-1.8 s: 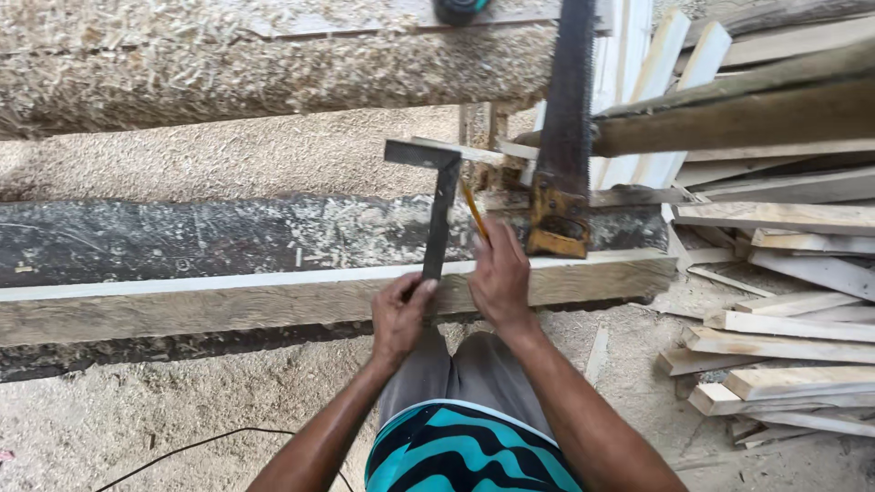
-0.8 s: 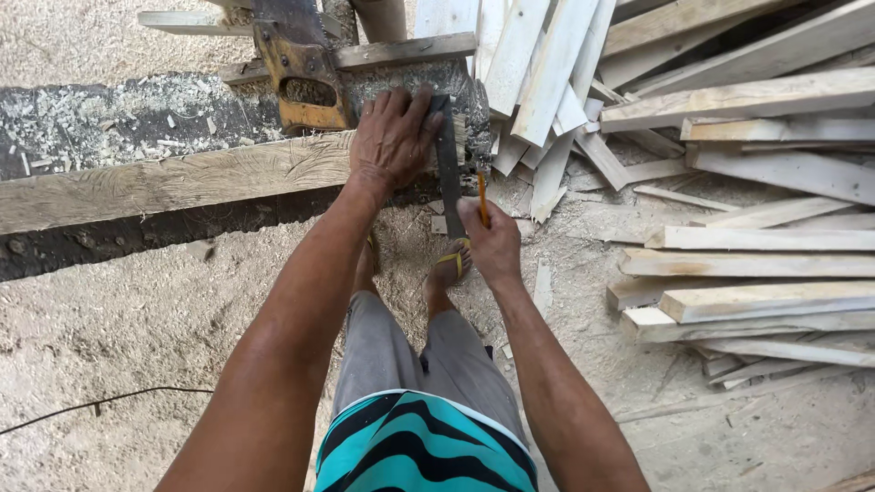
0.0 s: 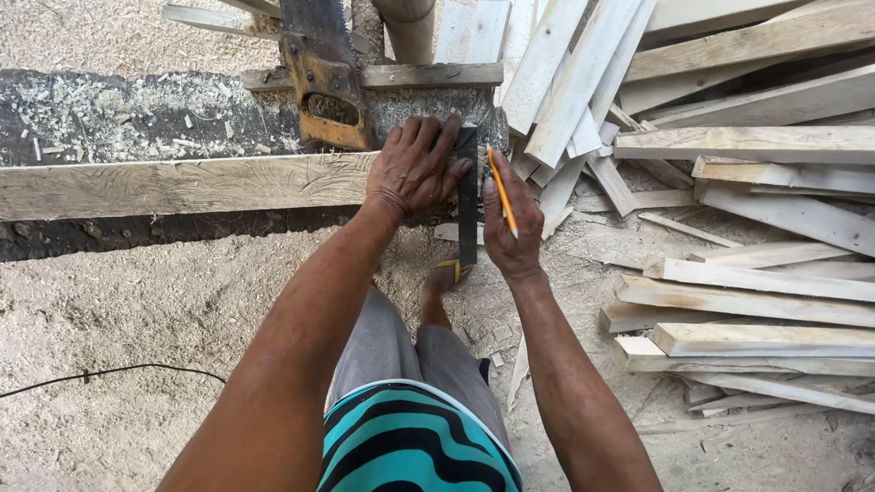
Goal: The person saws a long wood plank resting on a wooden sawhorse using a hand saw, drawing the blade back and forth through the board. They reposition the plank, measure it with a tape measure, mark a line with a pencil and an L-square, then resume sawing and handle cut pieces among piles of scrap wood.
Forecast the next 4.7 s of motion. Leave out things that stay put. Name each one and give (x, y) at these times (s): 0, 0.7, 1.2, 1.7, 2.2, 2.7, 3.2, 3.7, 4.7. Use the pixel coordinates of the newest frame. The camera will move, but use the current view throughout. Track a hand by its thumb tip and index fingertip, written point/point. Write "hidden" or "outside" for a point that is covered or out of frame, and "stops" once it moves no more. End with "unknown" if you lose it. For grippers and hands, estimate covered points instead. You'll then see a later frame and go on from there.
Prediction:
metal L-square: (468, 187) (469, 189) (469, 188) (333, 117) outside outside outside outside outside
yellow pencil: (503, 195) (502, 263) (501, 240) (381, 200) outside outside outside outside hidden
hand saw with wooden handle: (320, 61) (320, 61) (320, 61) (320, 61) (320, 61) (320, 61) (320, 61) (320, 61) outside
long wood plank: (232, 184) (232, 184) (232, 184) (232, 184) (168, 214) (172, 226) (174, 230) (179, 233) (203, 200)
left hand: (467, 161)/(453, 115) (468, 161)/(456, 117) (468, 151)/(461, 120) (320, 146)/(259, 82) (219, 136)/(191, 111) (230, 142)/(215, 129) (229, 144)/(216, 134) (237, 148)/(225, 140) (242, 145)/(235, 134)
right hand: (492, 184)/(497, 155) (484, 244)/(484, 215) (480, 227)/(481, 215) (356, 165)/(370, 164) outside outside outside outside (347, 102)/(363, 110)

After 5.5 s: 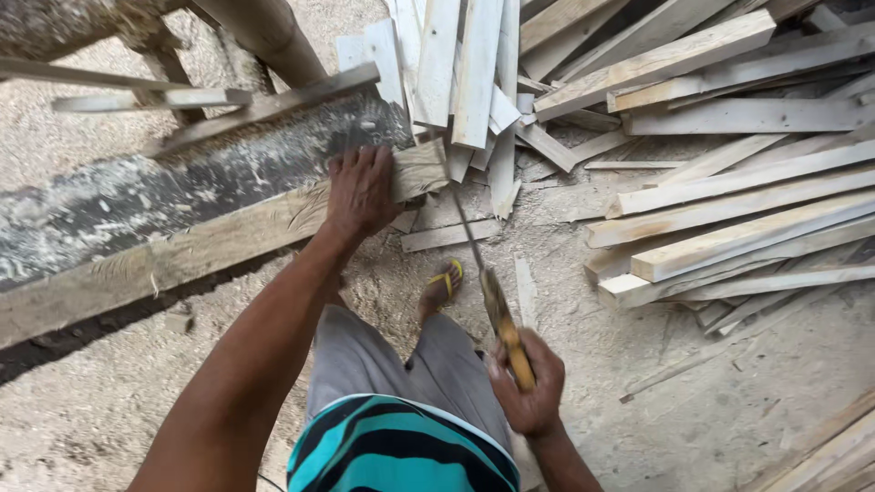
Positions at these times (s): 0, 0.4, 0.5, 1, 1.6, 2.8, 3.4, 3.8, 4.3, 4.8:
hand saw with wooden handle: (480, 267) (500, 149) (497, 151) (486, 152) (534, 246) (504, 217) (477, 154) (527, 268) (529, 261) (526, 257)
long wood plank: (232, 236) (259, 229) (258, 229) (259, 230) (280, 226) (274, 232) (274, 234) stops
left hand: (407, 202)/(386, 155) (452, 128)/(413, 146) (452, 133)/(409, 151) (456, 136)/(409, 159) (457, 137)/(408, 148) (457, 145)/(413, 160) (456, 150)/(415, 165) stops
right hand: (497, 359)/(499, 350) (529, 242)/(528, 253) (529, 239)/(528, 246) (526, 234)/(524, 202) (574, 331)/(571, 289) (526, 292)/(527, 256) (502, 243)/(511, 198) (558, 365)/(570, 314) (559, 362)/(567, 313) (552, 355)/(563, 306)

